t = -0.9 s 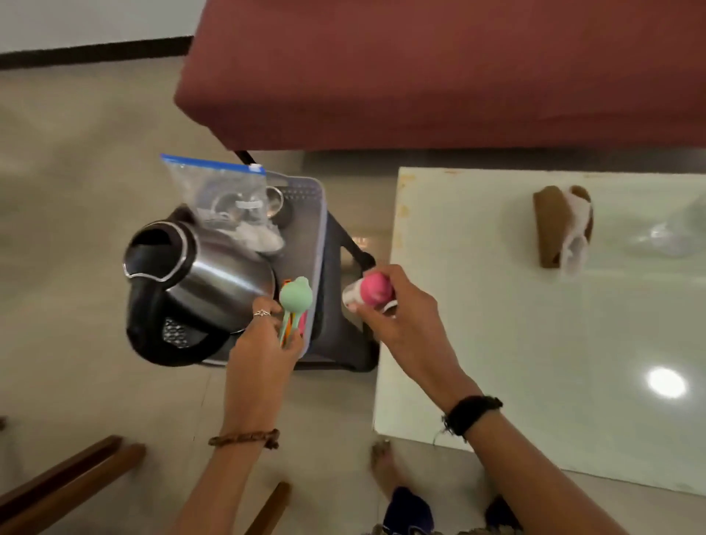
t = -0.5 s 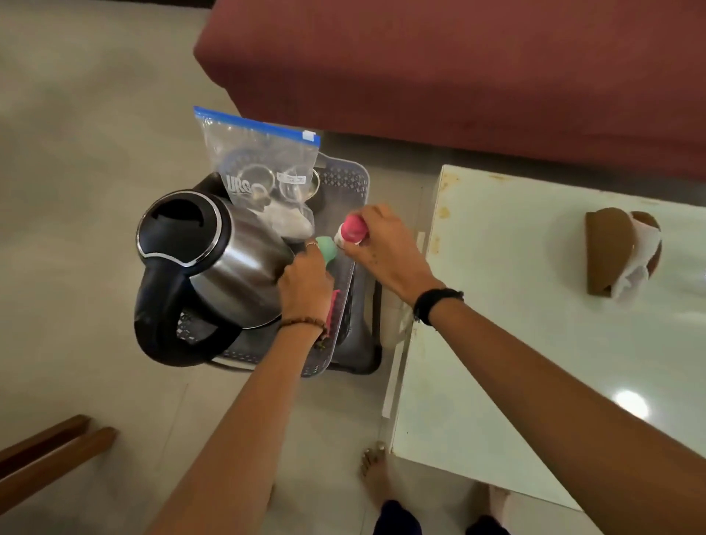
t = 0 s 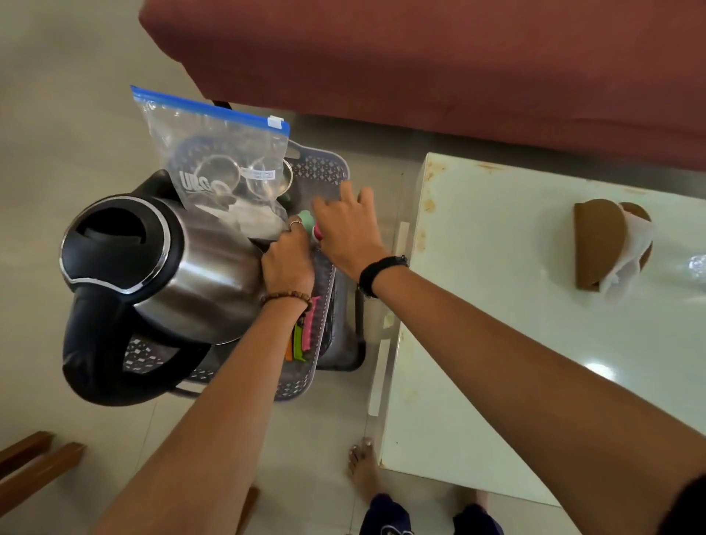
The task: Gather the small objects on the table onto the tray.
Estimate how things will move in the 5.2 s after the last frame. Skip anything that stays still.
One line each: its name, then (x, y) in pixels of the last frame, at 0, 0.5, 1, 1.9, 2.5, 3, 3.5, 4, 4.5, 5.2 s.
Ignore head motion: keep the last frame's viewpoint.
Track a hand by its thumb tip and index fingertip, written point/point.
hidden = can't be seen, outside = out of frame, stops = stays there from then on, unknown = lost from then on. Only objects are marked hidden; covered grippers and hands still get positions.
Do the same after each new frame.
white battery: hidden hidden outside outside (366, 325) (299, 271) (346, 276) hidden hidden hidden
white battery: hidden hidden outside outside (414, 309) (303, 257) (354, 265) hidden hidden hidden
white battery: hidden hidden outside outside outside outside outside outside outside (643, 380)
white battery: hidden hidden outside outside outside outside outside outside outside (698, 394)
left hand: (304, 236)/(295, 223) (443, 327)/(441, 324) outside outside (368, 322)/(359, 320) (303, 273)/(301, 278) (432, 305)/(426, 302) outside outside (645, 394)/(659, 375)
right hand: (326, 220)/(321, 212) (456, 295)/(453, 287) outside outside (390, 323)/(380, 324) (326, 270)/(326, 276) (449, 308)/(450, 308) outside outside (668, 398)/(694, 390)

